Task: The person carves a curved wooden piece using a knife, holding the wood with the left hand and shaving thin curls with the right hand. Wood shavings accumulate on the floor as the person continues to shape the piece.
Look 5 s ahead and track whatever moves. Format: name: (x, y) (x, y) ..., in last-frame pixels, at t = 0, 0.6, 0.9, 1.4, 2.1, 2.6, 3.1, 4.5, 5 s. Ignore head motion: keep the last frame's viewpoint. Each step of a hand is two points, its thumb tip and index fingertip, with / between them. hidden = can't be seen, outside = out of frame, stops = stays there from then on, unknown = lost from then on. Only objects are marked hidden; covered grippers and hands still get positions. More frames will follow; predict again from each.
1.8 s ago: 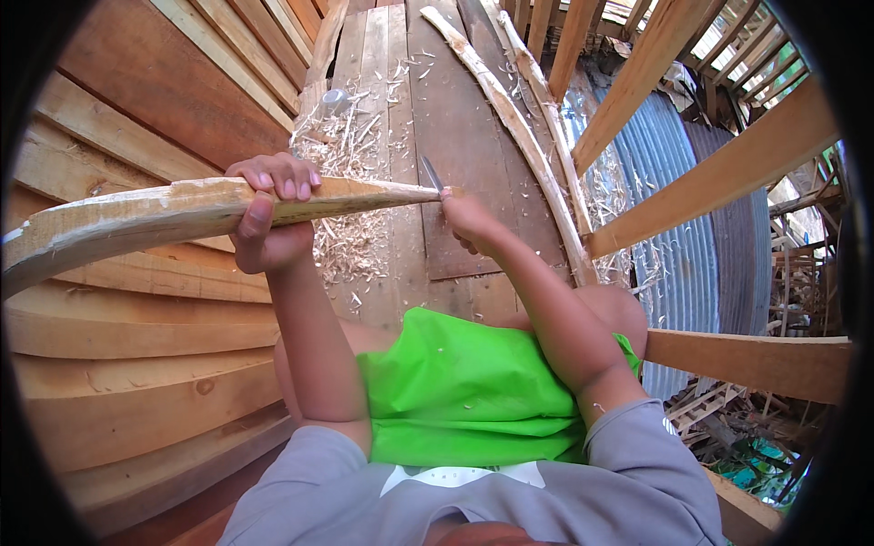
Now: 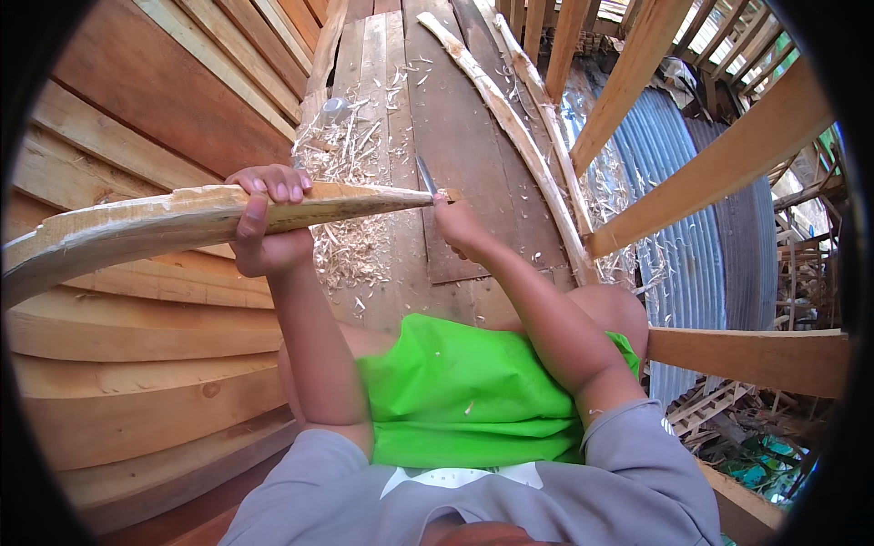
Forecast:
curved wooden piece: (213, 213) (216, 219) (216, 234) (214, 210) (205, 213) (241, 210) stops
carving knife: (430, 183) (424, 185) (428, 193) (417, 186) (429, 207) (465, 179) (463, 172) (430, 163) (429, 164)
left hand: (253, 210)/(254, 191) (252, 232)/(257, 208) (253, 253)/(258, 221) (264, 198)/(248, 164) (246, 196)/(223, 187) (317, 179)/(287, 174) (316, 185)/(293, 177) (308, 187)/(285, 181) (308, 190)/(284, 181)
right hand: (425, 192)/(432, 226) (431, 200)/(439, 225) (439, 205)/(449, 228) (433, 201)/(446, 227) (441, 222)/(442, 246) (473, 190)/(481, 222) (468, 185)/(467, 214) (441, 181)/(453, 212) (441, 179)/(446, 210)

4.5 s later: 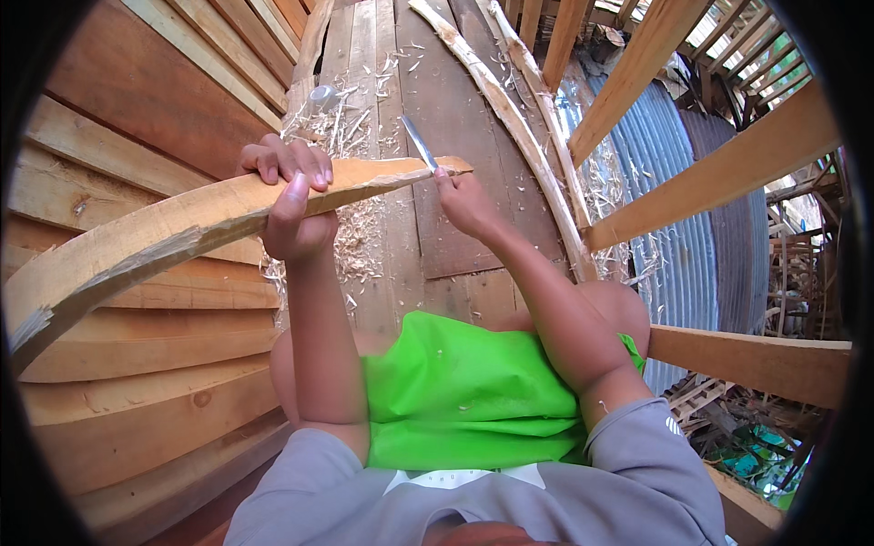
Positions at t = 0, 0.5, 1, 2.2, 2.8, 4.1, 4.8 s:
carving knife: (426, 154) (425, 155) (422, 157) (433, 159) (419, 157) (418, 158) (444, 162)
right hand: (437, 173)/(449, 206) (437, 172)/(442, 204) (436, 173)/(437, 204) (435, 175)/(435, 206) (433, 179)/(432, 207) (427, 179)/(426, 209) (441, 182)/(441, 212)

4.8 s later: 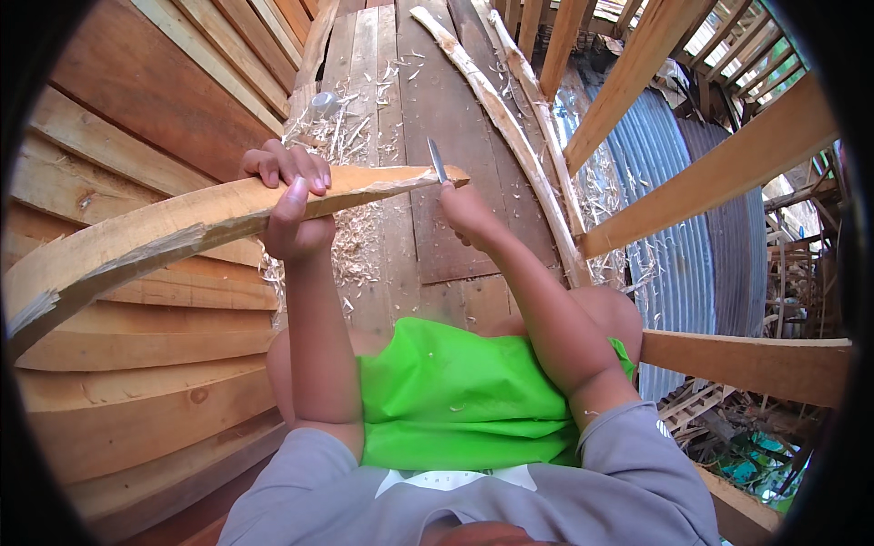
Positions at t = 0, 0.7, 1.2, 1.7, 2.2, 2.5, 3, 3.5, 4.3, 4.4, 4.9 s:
carving knife: (440, 168) (429, 165) (433, 168) (402, 163) (394, 170) (388, 168) (385, 161) (387, 166) (383, 166) (382, 167) (375, 162)
right hand: (437, 187)/(437, 216) (433, 183)/(435, 210) (440, 186)/(436, 214) (421, 187)/(424, 219) (412, 189)/(412, 225) (410, 192)/(410, 229) (396, 180)/(411, 218) (405, 193)/(411, 230) (397, 177)/(428, 220) stops

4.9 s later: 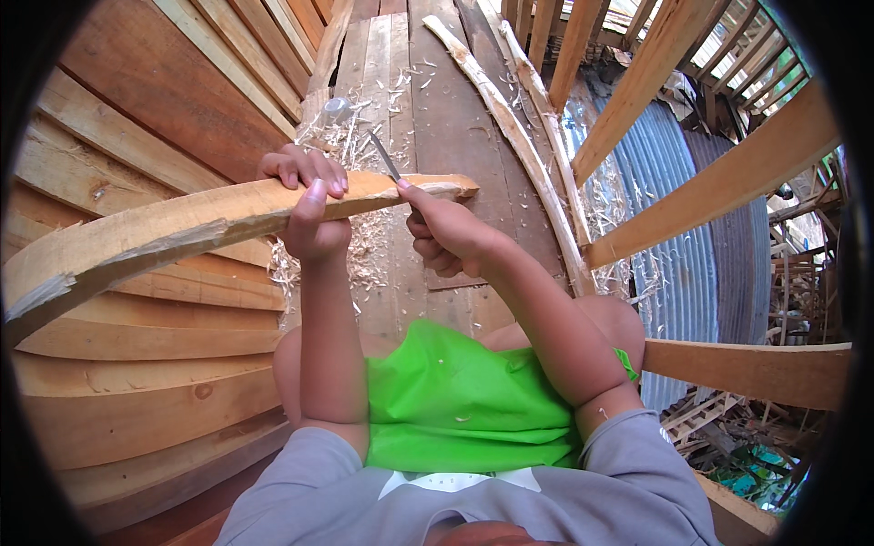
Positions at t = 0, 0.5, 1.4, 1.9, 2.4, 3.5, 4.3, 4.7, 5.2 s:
carving knife: (391, 167) (383, 167) (442, 141) (438, 177) (410, 171) (419, 169) (415, 168) (433, 175) (437, 176)
left hand: (316, 188)/(292, 180) (315, 189)/(292, 179) (317, 187)/(293, 180) (310, 186)/(282, 181) (308, 186)/(282, 179) stops
right hand: (406, 181)/(441, 226) (402, 178)/(434, 232) (441, 152)/(452, 194) (447, 198)/(449, 229) (422, 194)/(426, 225) (435, 190)/(439, 222) (429, 191)/(431, 220) (439, 198)/(441, 228) (441, 198)/(440, 226)

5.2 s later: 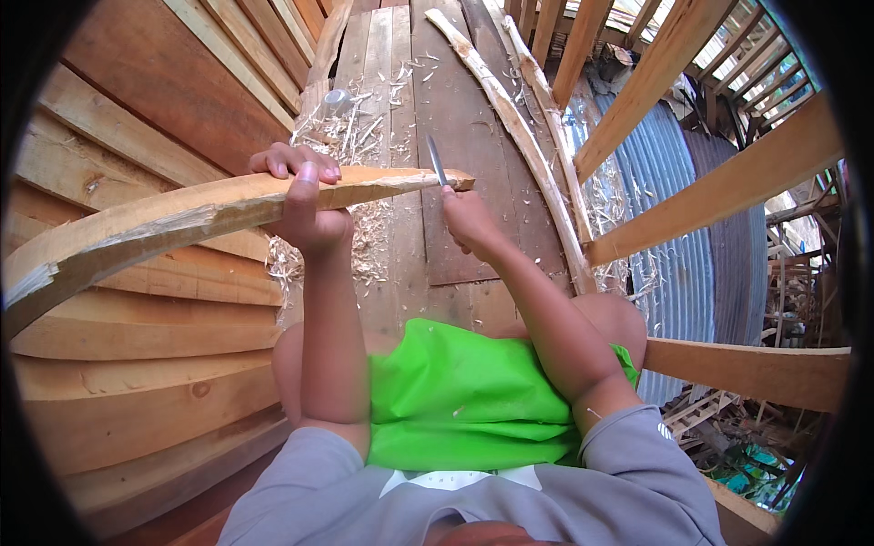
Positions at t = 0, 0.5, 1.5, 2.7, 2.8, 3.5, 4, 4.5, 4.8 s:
carving knife: (440, 169) (437, 168) (414, 163) (452, 170) (414, 157) (436, 167) stops
left hand: (307, 172)/(280, 168) (302, 167)/(278, 166) (303, 177)/(279, 170) (293, 154)/(276, 168) stops

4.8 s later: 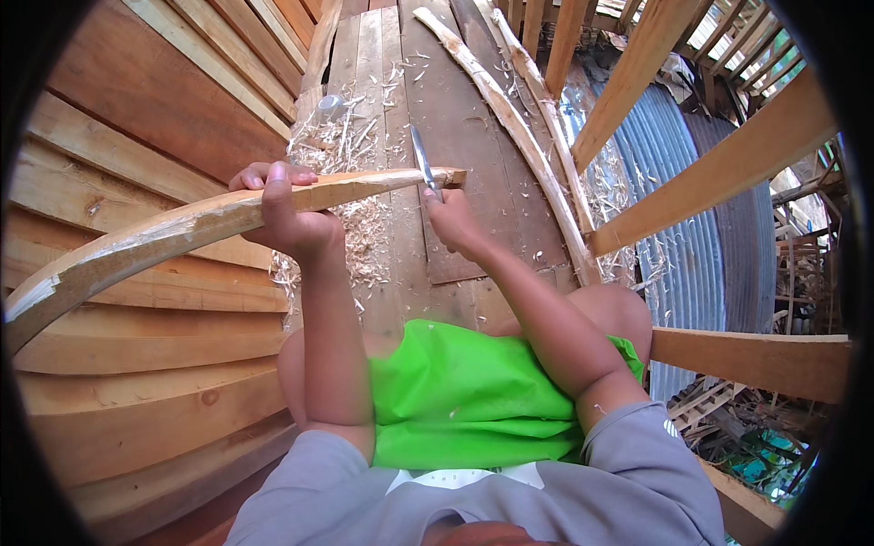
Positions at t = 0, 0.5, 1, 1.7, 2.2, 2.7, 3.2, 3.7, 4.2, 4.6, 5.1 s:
carving knife: (426, 169) (425, 163) (429, 162) (436, 162) (448, 174) (428, 165) (418, 158) (422, 172) (425, 177) (536, 143) (423, 148)
right hand: (435, 189)/(434, 218) (437, 189)/(434, 214) (439, 185)/(434, 217) (438, 184)/(438, 212) (441, 188)/(438, 220) (437, 189)/(436, 213) (423, 179)/(430, 218) (428, 175)/(449, 207) (426, 168)/(448, 206) (520, 145)/(498, 178) (441, 165)/(443, 192)

